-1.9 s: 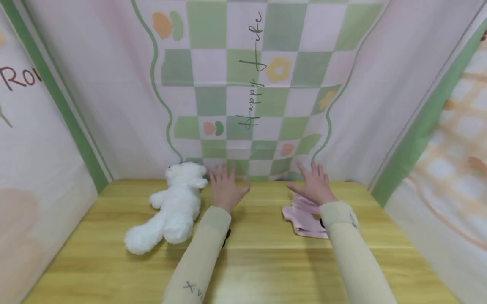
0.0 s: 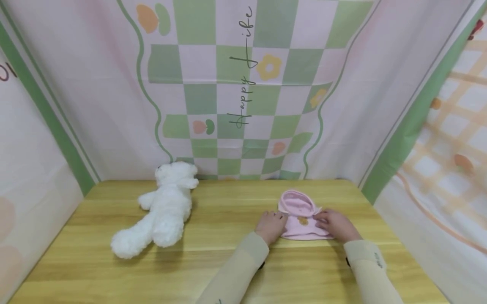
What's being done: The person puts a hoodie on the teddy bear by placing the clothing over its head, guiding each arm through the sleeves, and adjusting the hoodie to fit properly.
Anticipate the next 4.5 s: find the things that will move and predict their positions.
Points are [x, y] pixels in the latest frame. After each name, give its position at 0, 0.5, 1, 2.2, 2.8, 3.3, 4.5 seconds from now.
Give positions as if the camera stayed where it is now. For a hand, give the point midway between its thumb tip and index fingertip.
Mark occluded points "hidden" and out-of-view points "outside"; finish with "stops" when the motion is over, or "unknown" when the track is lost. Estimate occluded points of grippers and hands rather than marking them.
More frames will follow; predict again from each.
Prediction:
small pink hoodie: [302, 218] [298, 217] [295, 215] [265, 163] [217, 153] [179, 163] [161, 187]
left hand: [298, 223] [294, 221] [291, 219] [256, 160] [210, 152] [170, 163] [160, 191]
right hand: [324, 222] [322, 217] [318, 214] [289, 167] [244, 161] [208, 171] [185, 192]

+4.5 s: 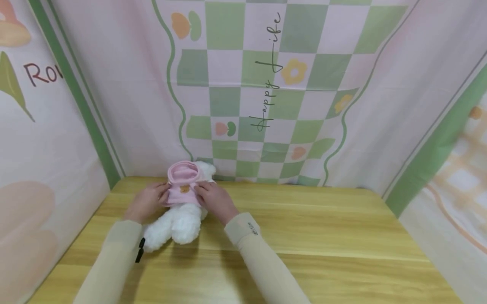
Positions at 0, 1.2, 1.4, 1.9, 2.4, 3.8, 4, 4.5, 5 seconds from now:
white teddy bear: [183, 213] [204, 212] [211, 213] [233, 216] [250, 220] [255, 218] stops
small pink hoodie: [184, 185] [205, 186] [212, 187] [233, 190] [251, 193] [260, 193] [258, 188] [254, 182] [254, 187]
left hand: [181, 189] [207, 192] [214, 194] [236, 197] [252, 200] [255, 205] [252, 195] [245, 184] [253, 194]

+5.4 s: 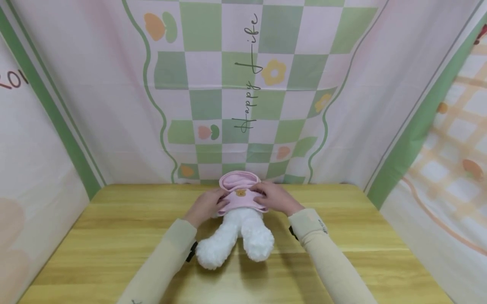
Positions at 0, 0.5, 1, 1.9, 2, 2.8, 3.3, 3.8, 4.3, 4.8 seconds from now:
small pink hoodie: [240, 192] [239, 173] [237, 178] [241, 187] [242, 189] [246, 186] [240, 166] [238, 170] [238, 173] [241, 173]
left hand: [240, 198] [234, 178] [237, 183] [241, 199] [242, 201] [241, 190] [234, 169] [230, 171] [229, 177] [230, 181]
right hand: [262, 194] [262, 174] [259, 179] [261, 196] [262, 197] [273, 184] [266, 163] [262, 167] [263, 174] [266, 171]

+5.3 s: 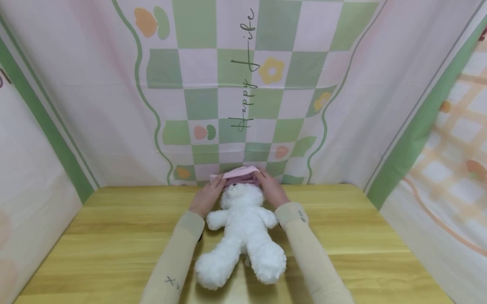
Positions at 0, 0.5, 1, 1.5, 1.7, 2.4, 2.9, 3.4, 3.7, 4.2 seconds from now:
small pink hoodie: [240, 176] [239, 176] [240, 176] [240, 181] [240, 183] [239, 184] [240, 184] [244, 185] stops
left hand: [229, 185] [231, 186] [231, 183] [231, 190] [234, 192] [239, 198] [244, 199] [247, 198] [244, 198] [248, 197]
right hand: [266, 176] [270, 182] [266, 176] [269, 190] [268, 193] [267, 194] [268, 194] stops

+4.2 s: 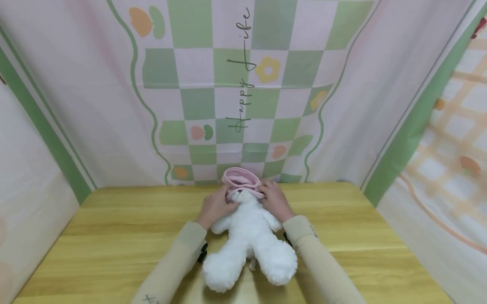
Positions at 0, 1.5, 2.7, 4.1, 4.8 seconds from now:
left hand: [247, 197] [246, 194] [247, 197] [242, 204] [243, 207]

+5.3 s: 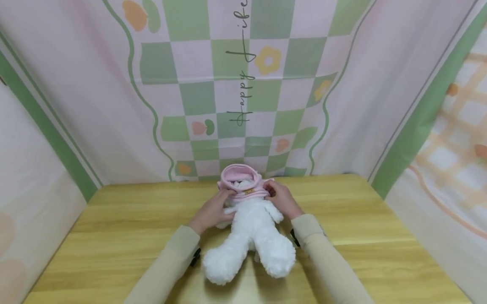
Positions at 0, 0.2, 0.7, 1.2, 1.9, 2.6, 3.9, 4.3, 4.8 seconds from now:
left hand: [246, 204] [246, 204] [244, 207] [245, 205] [243, 204] [252, 201] [248, 206] [251, 210] [250, 213]
right hand: [274, 194] [276, 193] [275, 191] [273, 195] [280, 201] [272, 206] stops

